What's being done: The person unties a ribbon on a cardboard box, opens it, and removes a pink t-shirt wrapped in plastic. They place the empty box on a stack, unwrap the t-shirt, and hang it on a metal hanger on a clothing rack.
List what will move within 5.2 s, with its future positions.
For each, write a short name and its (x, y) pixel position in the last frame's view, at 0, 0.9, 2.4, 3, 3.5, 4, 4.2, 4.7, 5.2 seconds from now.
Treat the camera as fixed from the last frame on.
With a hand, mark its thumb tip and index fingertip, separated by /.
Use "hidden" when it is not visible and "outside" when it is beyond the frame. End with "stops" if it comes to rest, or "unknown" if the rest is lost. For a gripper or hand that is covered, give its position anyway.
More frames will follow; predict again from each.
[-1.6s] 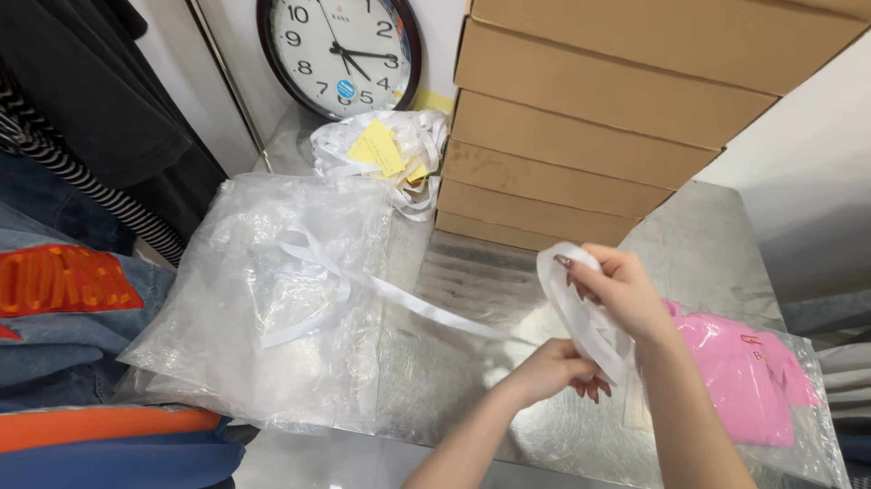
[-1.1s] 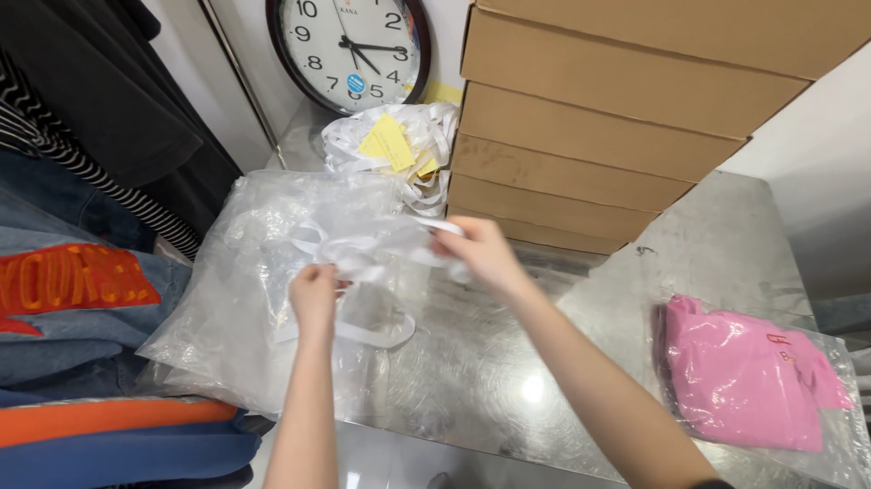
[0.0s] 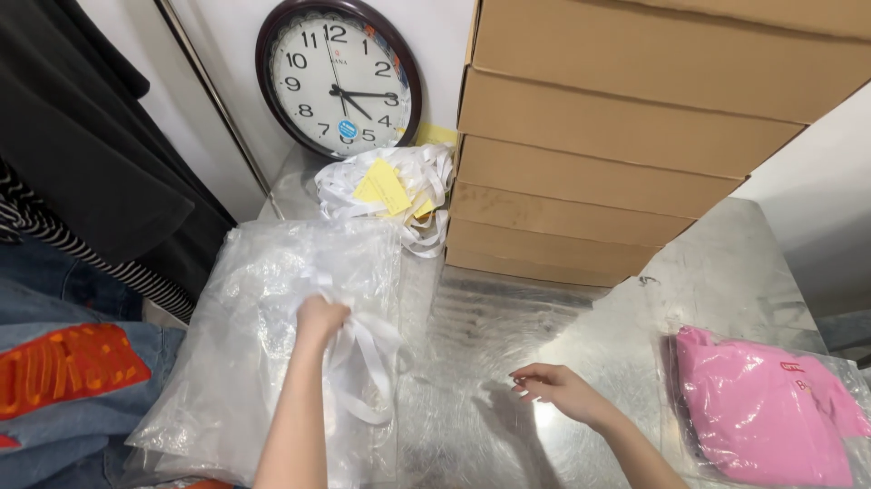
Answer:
pink t-shirt: (765, 412) (765, 412) (603, 409) (603, 412) (585, 411) (596, 408) (600, 412) (638, 424) (763, 426)
clear plastic bag: (772, 414) (772, 414) (619, 428) (610, 430) (592, 427) (589, 429) (586, 432) (560, 424) (513, 390)
left hand: (340, 315)/(343, 317) (468, 276)/(451, 285) (503, 426)/(492, 429) (517, 382)/(488, 367) (490, 372)/(492, 397) (491, 372)/(495, 403) (487, 375)/(494, 402) (458, 374)/(466, 388) (425, 364)/(409, 351)
right hand: (527, 380)/(512, 378) (648, 399)/(640, 393) (719, 449)/(733, 449) (718, 430)/(691, 409) (660, 398)/(665, 369) (651, 402)/(647, 393) (645, 405)/(639, 377) (675, 418)/(661, 385) (814, 416)/(842, 412)

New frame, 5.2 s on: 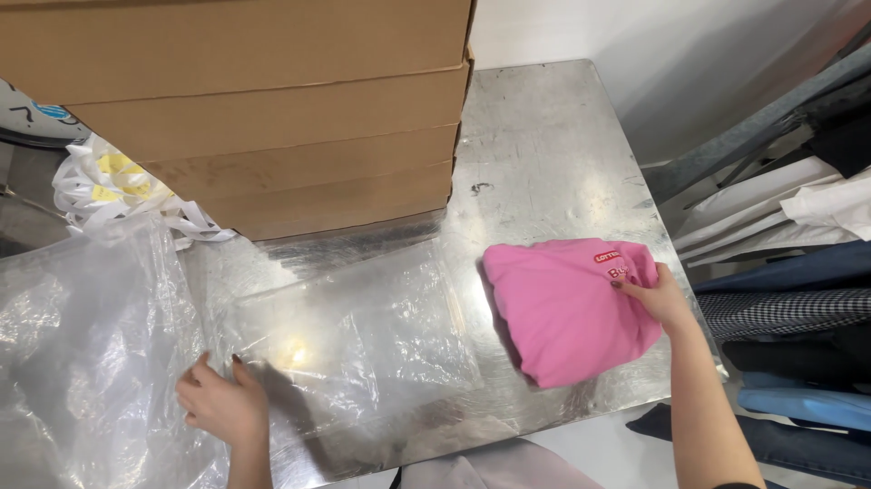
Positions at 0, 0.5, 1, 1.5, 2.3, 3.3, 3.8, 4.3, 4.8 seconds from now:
pink t-shirt: (572, 308) (552, 305) (552, 305) (552, 305) (552, 305) (549, 336) (569, 350) (567, 361) (571, 372)
clear plastic bag: (354, 346) (370, 347) (306, 384) (89, 432) (111, 302) hidden hidden hidden hidden
left hand: (234, 363)/(206, 359) (258, 356)/(232, 362) (166, 412)/(191, 396) outside (247, 386)/(216, 379) (468, 333)/(465, 323) (491, 295)/(496, 257) (489, 316)/(495, 306) (487, 350)/(495, 348)
right hand: (614, 284)/(644, 268) (435, 340)/(448, 293) (432, 315)/(431, 291) (372, 355)/(365, 351) (487, 316)/(480, 306) (577, 277)/(584, 273) (584, 303)/(595, 307) (591, 336)/(604, 336) (545, 342)/(529, 303)

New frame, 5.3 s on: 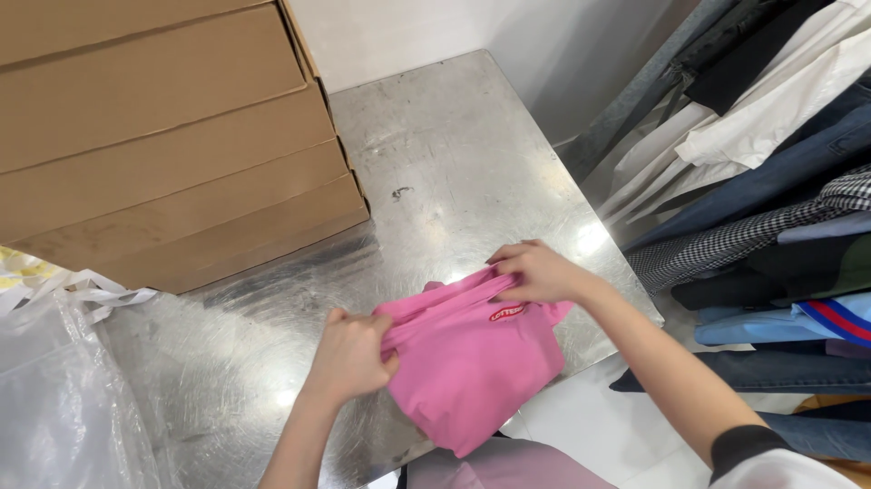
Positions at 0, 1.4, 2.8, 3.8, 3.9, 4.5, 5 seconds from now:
pink t-shirt: (470, 356) (477, 333) outside outside outside outside outside
left hand: (388, 352)/(395, 332) (371, 372)/(369, 389) outside outside outside outside outside
right hand: (494, 300)/(498, 287) (597, 267)/(588, 280) outside outside outside outside outside

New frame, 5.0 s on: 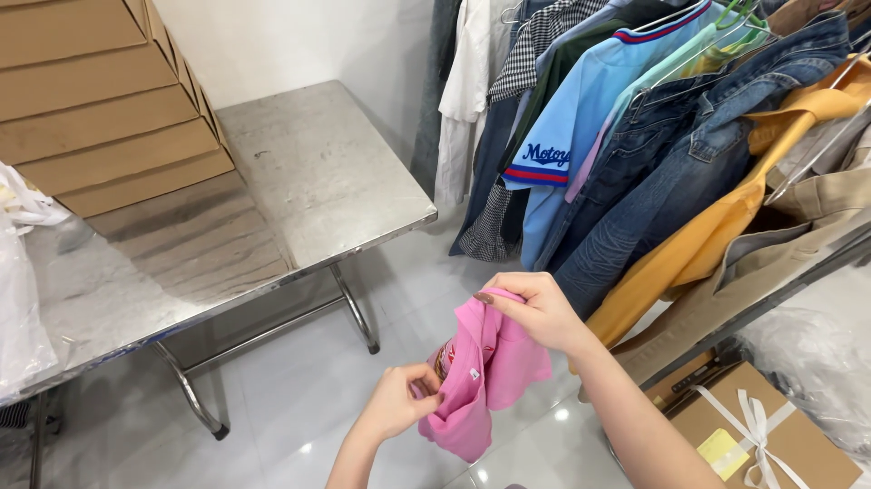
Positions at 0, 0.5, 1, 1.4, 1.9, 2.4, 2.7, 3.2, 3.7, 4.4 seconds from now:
pink t-shirt: (483, 374) (500, 369) (473, 388) (463, 386) (320, 431) outside outside outside outside outside
left hand: (437, 399)/(436, 399) (439, 398)/(437, 399) (398, 397)/(401, 403) (392, 427)/(395, 417) outside outside outside outside outside outside
right hand: (482, 294)/(483, 310) (487, 297)/(490, 313) (477, 307)/(485, 324) (455, 317)/(466, 334) (293, 354)/(309, 367) (22, 410)/(70, 415) outside outside unknown

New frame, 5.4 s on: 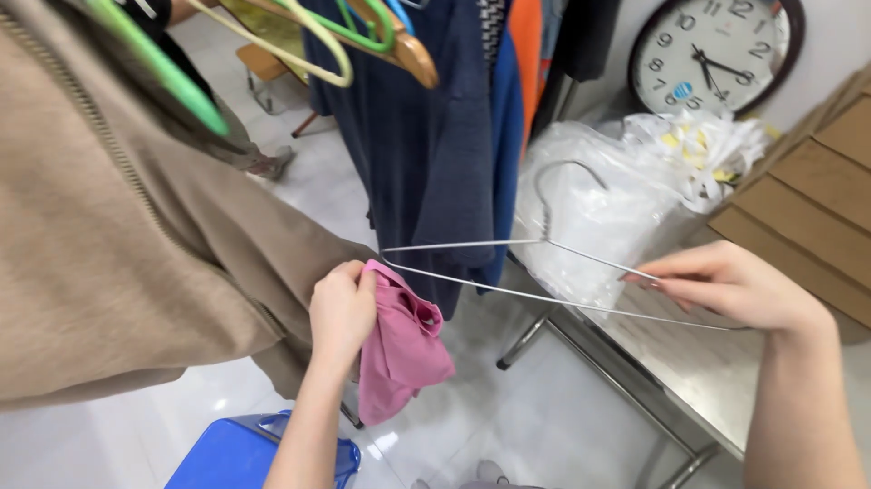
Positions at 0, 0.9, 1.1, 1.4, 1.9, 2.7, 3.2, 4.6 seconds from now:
pink t-shirt: (401, 346) (448, 344) (457, 337) (481, 335) (534, 344) (511, 326) (517, 339) (476, 346)
metal wire hanger: (547, 265) (569, 292) (555, 294) (549, 308) (677, 328) (638, 311) (581, 312) (495, 290)
left hand: (368, 265)/(369, 292) (410, 273)/(418, 286) (434, 274)/(441, 284) (496, 278)/(488, 292) (511, 255)/(491, 267) (529, 261)/(519, 275) (572, 284)/(559, 296) (481, 296)/(485, 303)
right hand: (663, 285)/(630, 279) (685, 318)/(653, 310) (665, 322)/(636, 312) (648, 334)/(627, 327) (801, 357)/(760, 350) (753, 345)/(720, 341) (664, 337)/(645, 331) (589, 324)/(588, 326)

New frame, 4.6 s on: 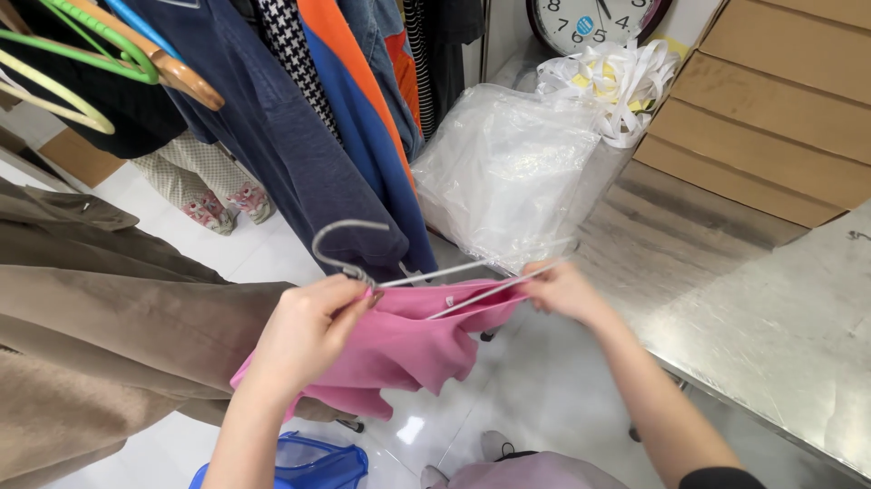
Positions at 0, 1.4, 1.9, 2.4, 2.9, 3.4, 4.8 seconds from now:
pink t-shirt: (395, 346) (414, 360) (450, 340) (454, 297) (483, 317) (572, 357) (27, 174)
metal wire hanger: (381, 292) (416, 316) (433, 311) (415, 277) (492, 272) (536, 306) outside
left hand: (368, 302)/(374, 308) (405, 325)/(410, 331) (401, 376)/(376, 386) (437, 293)/(429, 333) (509, 281)/(517, 307) (407, 297)/(425, 299) (217, 315)/(191, 301)
right hand: (519, 290)/(518, 293) (491, 270)/(490, 277) (498, 245)/(498, 251) (472, 308)/(468, 287) (545, 335)/(554, 328) (677, 327)/(695, 331) outside

